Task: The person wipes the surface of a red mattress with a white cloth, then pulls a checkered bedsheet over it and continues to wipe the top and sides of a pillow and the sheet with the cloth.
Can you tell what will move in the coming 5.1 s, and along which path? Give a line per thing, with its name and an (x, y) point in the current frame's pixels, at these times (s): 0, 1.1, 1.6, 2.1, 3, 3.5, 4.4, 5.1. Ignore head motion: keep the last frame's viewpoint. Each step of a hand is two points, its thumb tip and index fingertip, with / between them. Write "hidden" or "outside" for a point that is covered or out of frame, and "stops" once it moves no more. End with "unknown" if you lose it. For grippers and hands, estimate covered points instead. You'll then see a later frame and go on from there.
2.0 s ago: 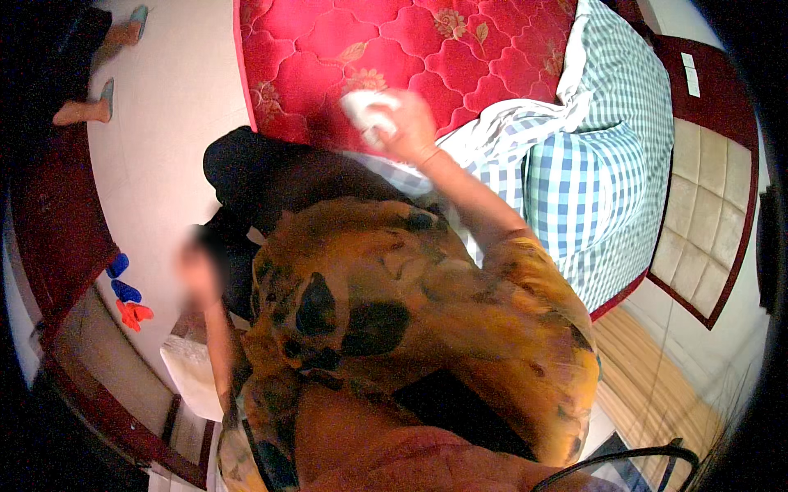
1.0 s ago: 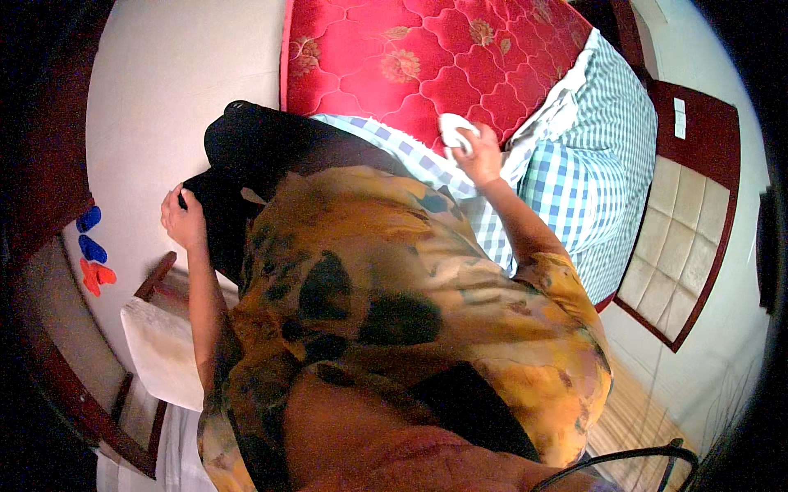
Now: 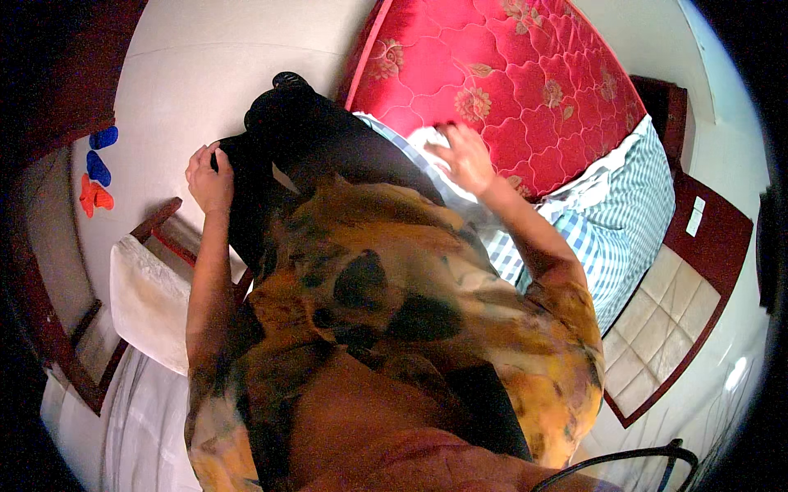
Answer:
white cloth: (428, 141) (560, 120) (371, 55) (553, 78) (532, 15) outside outside (552, 104)
left hand: (219, 151)/(215, 142) (226, 147)/(219, 138) (225, 151)/(218, 145) (223, 157)/(217, 149) (240, 148)/(225, 145) (249, 131)/(237, 124) (242, 135)/(233, 130) (211, 161)/(207, 147)
right hand: (442, 159)/(427, 145) (541, 117)/(554, 114) (372, 73)/(373, 52) (544, 78)/(558, 85) (518, 18)/(538, 22) (379, 34)/(380, 25) outside (540, 110)/(555, 113)

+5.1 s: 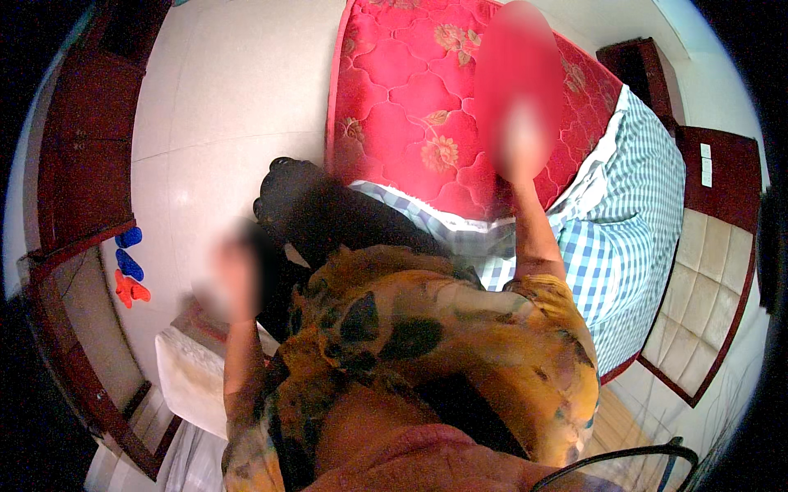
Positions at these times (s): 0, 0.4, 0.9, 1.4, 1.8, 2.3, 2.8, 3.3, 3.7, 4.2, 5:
white cloth: (523, 119) (343, 150) (394, 110) (402, 100) (409, 95) (434, 114) (426, 130) (424, 129) (441, 147) (364, 167) (317, 202)
left hand: (228, 254)/(222, 243) (240, 247)/(231, 236) (234, 237)/(229, 233) (232, 241)/(227, 236) (233, 242)/(226, 236) (233, 244)/(226, 237) (233, 244)/(225, 237) (229, 243)/(223, 237) (282, 206)/(275, 193) (304, 206)/(294, 199) (202, 241)/(196, 233)
right hand: (513, 131)/(529, 128) (353, 166)/(346, 145) (424, 85)/(381, 74) (427, 86)/(403, 68) (427, 82)/(428, 71) (462, 71)/(448, 70) (469, 112)/(473, 111) (467, 128)/(472, 123) (481, 88)/(468, 87) (451, 73)/(439, 66) (463, 127)/(452, 113)

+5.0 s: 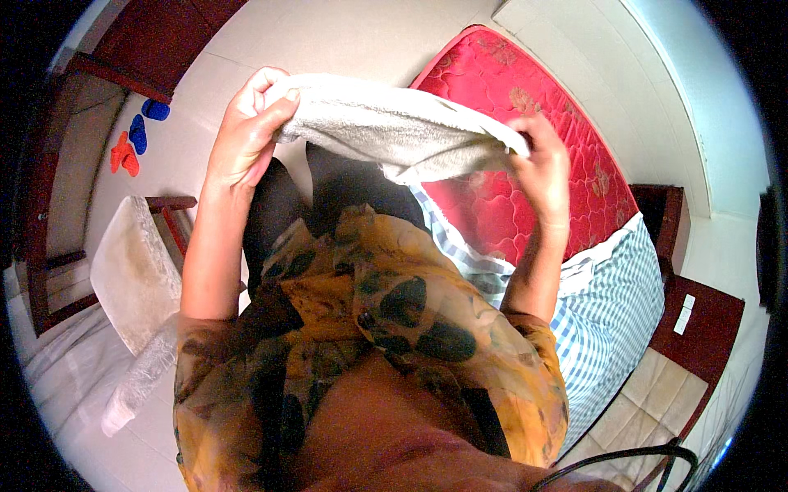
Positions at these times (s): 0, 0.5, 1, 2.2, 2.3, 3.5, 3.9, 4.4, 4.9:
white cloth: (396, 127) (431, 155) (385, 132) (419, 157) (423, 159) (475, 150) (484, 126) (482, 124) (481, 120)
left hand: (298, 92)/(296, 86) (331, 137)/(330, 132) (378, 138)/(388, 132) (386, 119)/(392, 110) (386, 120)/(394, 111) (402, 163)/(400, 163) (383, 161)/(382, 157) (383, 170)/(389, 161) (404, 145)/(383, 107)
right hand: (513, 144)/(511, 130) (541, 145)/(545, 154) (377, 157)/(374, 151) (479, 174)/(482, 157) (483, 175)/(489, 164) (486, 198)/(490, 190) (512, 141)/(523, 130) (457, 131)/(479, 112) (458, 139)/(475, 114)

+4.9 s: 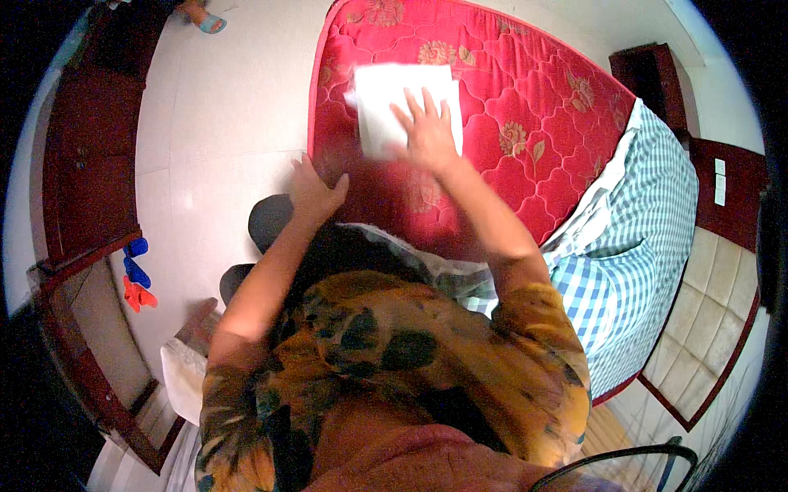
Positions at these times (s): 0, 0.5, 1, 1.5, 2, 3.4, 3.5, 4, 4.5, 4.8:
white cloth: (404, 108) (430, 64) (364, 16) (471, 30) (466, 87) (378, 200) (374, 195) (485, 174) (341, 99) (378, 99)
left hand: (342, 180)/(299, 155) (350, 186)/(308, 161) (348, 188)/(309, 162) (350, 186)/(310, 158) (343, 179)/(310, 155) (302, 253)/(318, 230) (301, 254)/(316, 230) (340, 246)/(341, 226) (333, 248)/(334, 228) (333, 245)/(336, 225)
right hand: (390, 146)/(393, 104) (412, 86)/(426, 55) (350, 36)/(361, 6) (442, 29)/(471, 22) (445, 106)/(469, 86) (387, 236)/(366, 211) (386, 235)/(363, 209) (462, 201)/(483, 178) (333, 127)/(326, 94) (377, 126)/(369, 97)

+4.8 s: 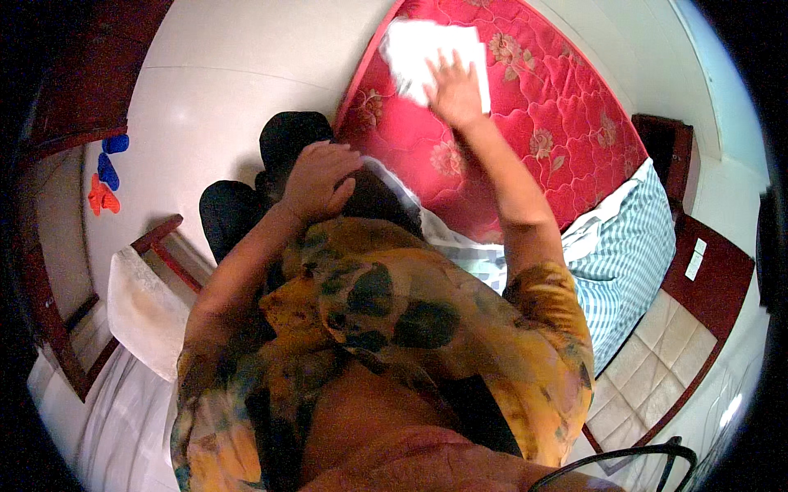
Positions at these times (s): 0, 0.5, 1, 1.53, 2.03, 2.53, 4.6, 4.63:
white cloth: (435, 61) (412, 56) (431, 87) (547, 106) (429, 125) (529, 141) (354, 136) (353, 136)
blue checkered bedsheet: (634, 236) (634, 236) (634, 236) (634, 236) (634, 236) (634, 236) (532, 119) (531, 118)
left hand: (350, 181)/(360, 161) (350, 186)/(357, 166) (347, 183)/(357, 164) (354, 184)/(360, 164) (344, 182)/(357, 163) (353, 178)/(365, 159) (348, 136)/(336, 111) (346, 136)/(335, 112)
right hand: (423, 85)/(427, 57) (399, 77)/(407, 44) (417, 117)/(428, 82) (520, 98)/(547, 97) (414, 160)/(423, 126) (502, 140)/(533, 141) (421, 45)/(435, 60) (412, 59)/(430, 73)

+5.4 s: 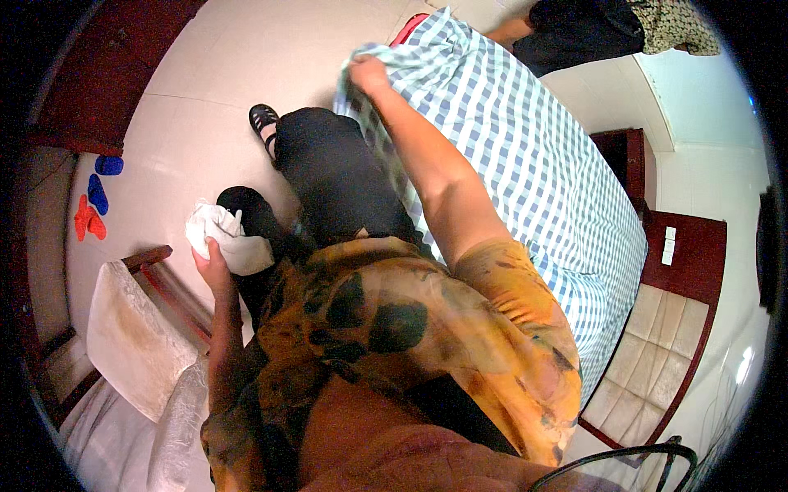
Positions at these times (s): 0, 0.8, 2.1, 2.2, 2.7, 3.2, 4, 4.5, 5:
white cloth: (228, 239) (229, 236) (441, 186) (455, 195) (440, 188) (514, 182) (445, 146) (450, 164) (450, 164)
blue checkered bedsheet: (517, 160) (451, 133) (521, 187) (521, 187) (521, 187) (521, 187) (521, 187) (504, 151) (484, 148)
left hand: (209, 235)/(203, 226) (211, 221)/(199, 222) (367, 183)/(372, 159) (375, 182)/(384, 157) (390, 164)/(377, 157) (383, 162)/(370, 160) (395, 165)/(410, 132) (396, 175)/(411, 136) (398, 182)/(406, 140)
right hand: (350, 64)/(358, 65) (420, 18)/(431, 22) (458, 172)/(462, 165) (468, 188)/(481, 182) (436, 200)/(458, 190) (515, 173)/(528, 175) (441, 169)/(461, 148) (521, 91)/(524, 91) (516, 74)/(520, 75)

